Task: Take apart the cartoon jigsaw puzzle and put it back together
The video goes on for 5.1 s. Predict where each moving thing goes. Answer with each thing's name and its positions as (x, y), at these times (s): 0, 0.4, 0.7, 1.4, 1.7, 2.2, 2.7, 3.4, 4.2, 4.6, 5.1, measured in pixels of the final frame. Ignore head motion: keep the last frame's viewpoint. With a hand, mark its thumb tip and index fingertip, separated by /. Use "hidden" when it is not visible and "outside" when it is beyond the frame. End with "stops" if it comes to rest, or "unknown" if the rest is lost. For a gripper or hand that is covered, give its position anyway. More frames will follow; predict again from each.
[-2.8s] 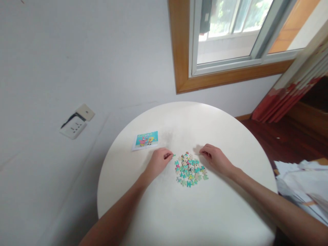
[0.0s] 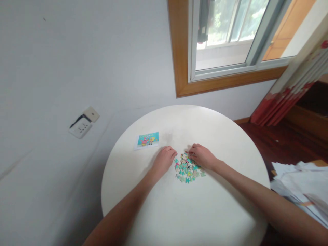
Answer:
cream and yellow jigsaw piece: (188, 152) (190, 149) (195, 147) stops
yellow and black jigsaw piece: hidden hidden hidden (180, 158) (185, 153) (204, 156) stops
turquoise jigsaw piece: hidden hidden hidden hidden hidden hidden (188, 154) (205, 144) stops
teal jigsaw piece: hidden hidden hidden hidden hidden hidden hidden hidden hidden (192, 175) (191, 189)
left hand: (176, 153)/(177, 155) (173, 158)/(172, 160) (179, 160)/(188, 158) (168, 161)/(166, 162) (173, 160)/(173, 161) (178, 170)/(179, 167) (165, 170)/(166, 171) (175, 174)/(174, 174) (198, 180)/(196, 175) (194, 173)/(193, 178) (187, 182)/(184, 187)
right hand: (190, 156)/(189, 157) (194, 154)/(191, 154) (199, 150)/(196, 154) (182, 161)/(180, 161) (187, 155)/(187, 156) (218, 169)/(216, 172) (189, 156)/(190, 158) (205, 144)/(206, 144) (202, 171)/(203, 171) (201, 168)/(202, 171) (208, 166)/(206, 170)

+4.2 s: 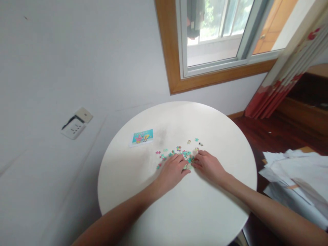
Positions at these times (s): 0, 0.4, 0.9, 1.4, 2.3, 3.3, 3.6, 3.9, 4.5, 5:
teal jigsaw piece: hidden (185, 167) (184, 180) stops
turquoise jigsaw piece: hidden hidden hidden hidden hidden hidden hidden hidden (189, 156) (215, 150)
left hand: (190, 171)/(188, 167) (187, 166)/(186, 170) (180, 174)/(177, 179) (183, 159)/(183, 159) (151, 159)/(152, 159) (189, 160)/(190, 158) (190, 158)/(188, 162) (178, 143)/(178, 142) (170, 139)/(168, 142) (185, 162)/(185, 161)
right hand: (194, 163)/(195, 163) (194, 160)/(195, 163) (199, 158)/(198, 162) (195, 164)/(192, 167) (197, 162)/(193, 164) (207, 142)/(206, 144) (204, 144)/(204, 148) (191, 148)/(189, 150) (190, 159)/(190, 160) (218, 151)/(218, 154)

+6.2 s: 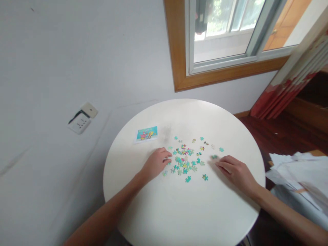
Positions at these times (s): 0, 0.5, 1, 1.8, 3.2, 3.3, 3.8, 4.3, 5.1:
left hand: (170, 160)/(172, 158) (178, 159)/(179, 160) (157, 170)/(160, 170) (173, 162)/(177, 158) (179, 154)/(183, 148) (177, 153)/(182, 146) (172, 170)/(179, 164) (168, 169)/(174, 163) (161, 160)/(161, 149)
right hand: (220, 166)/(215, 167) (207, 162)/(202, 162) (189, 159)/(188, 162) (208, 163)/(202, 164) (192, 145)/(184, 144) (196, 139)/(188, 137) (185, 170)/(184, 166) (204, 158)/(203, 160) (206, 153)/(203, 145)

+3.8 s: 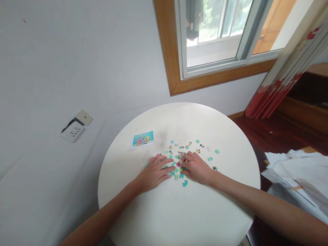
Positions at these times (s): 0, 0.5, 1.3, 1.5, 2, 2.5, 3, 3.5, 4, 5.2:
pile of cartoon jigsaw pieces: (179, 164) (182, 163) (179, 164) (181, 164) (182, 168) (181, 172) stops
left hand: (168, 176)/(175, 169) (165, 174)/(170, 168) (157, 165)/(158, 154) (170, 171)/(169, 156) (181, 160)/(184, 149) (167, 175)/(171, 161) (166, 141)/(170, 137) (169, 145)/(172, 146) (175, 155)/(176, 155) (173, 150)/(176, 151)
right hand: (181, 174)/(181, 170) (199, 161)/(199, 163) (202, 156)/(198, 147) (194, 167)/(193, 154) (187, 157)/(182, 148) (198, 171)/(193, 158) (183, 167)/(183, 167) (186, 167)/(186, 167) (185, 170)/(184, 168) (185, 146)/(185, 147)

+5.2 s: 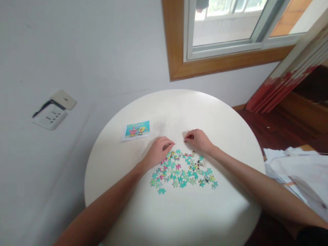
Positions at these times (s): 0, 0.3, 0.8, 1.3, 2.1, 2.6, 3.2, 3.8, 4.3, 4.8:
pink and teal jigsaw piece: (185, 141) (184, 142) (184, 142) (184, 142) (184, 142) (184, 142) (184, 142) (180, 143) stops
teal jigsaw piece with pink tip: hidden hidden hidden hidden hidden hidden hidden (172, 151) (180, 134) (178, 139)
left hand: (172, 145)/(175, 146) (176, 146)/(182, 144) (171, 149)/(173, 148) (169, 150)/(170, 151) (158, 162)/(159, 166) (163, 156)/(164, 155) (159, 164)/(161, 164) (160, 164)/(161, 165) (173, 148)/(178, 146) (174, 151)/(180, 147)
right hand: (186, 140)/(185, 141) (188, 138)/(186, 137) (204, 156)/(197, 158) (211, 163)/(204, 165) (196, 149)/(193, 150) (179, 144)/(177, 145) (181, 143)/(179, 145) (175, 151)/(173, 152) (178, 136)/(180, 137) (178, 138)/(177, 139)

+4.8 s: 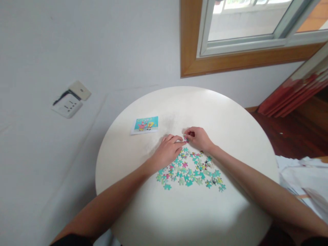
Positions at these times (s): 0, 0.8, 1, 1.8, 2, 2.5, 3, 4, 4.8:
pink jigsaw piece: hidden (172, 156) (171, 155) (176, 150) (186, 137) (188, 138) stops
left hand: (182, 148)/(188, 145) (173, 146)/(174, 147) (171, 158)/(172, 154) (176, 152)/(175, 152) (179, 141)/(184, 139) (177, 144)/(188, 136) (176, 143)/(188, 136) (180, 149)/(189, 139) (175, 135)/(182, 131)
right hand: (186, 136)/(185, 136) (186, 138)/(184, 135) (187, 135)/(185, 132) (178, 152)/(177, 154) (187, 139)/(186, 140) (188, 137)/(188, 139) (189, 138)/(187, 139) (173, 166)/(172, 168) (168, 175)/(166, 175)

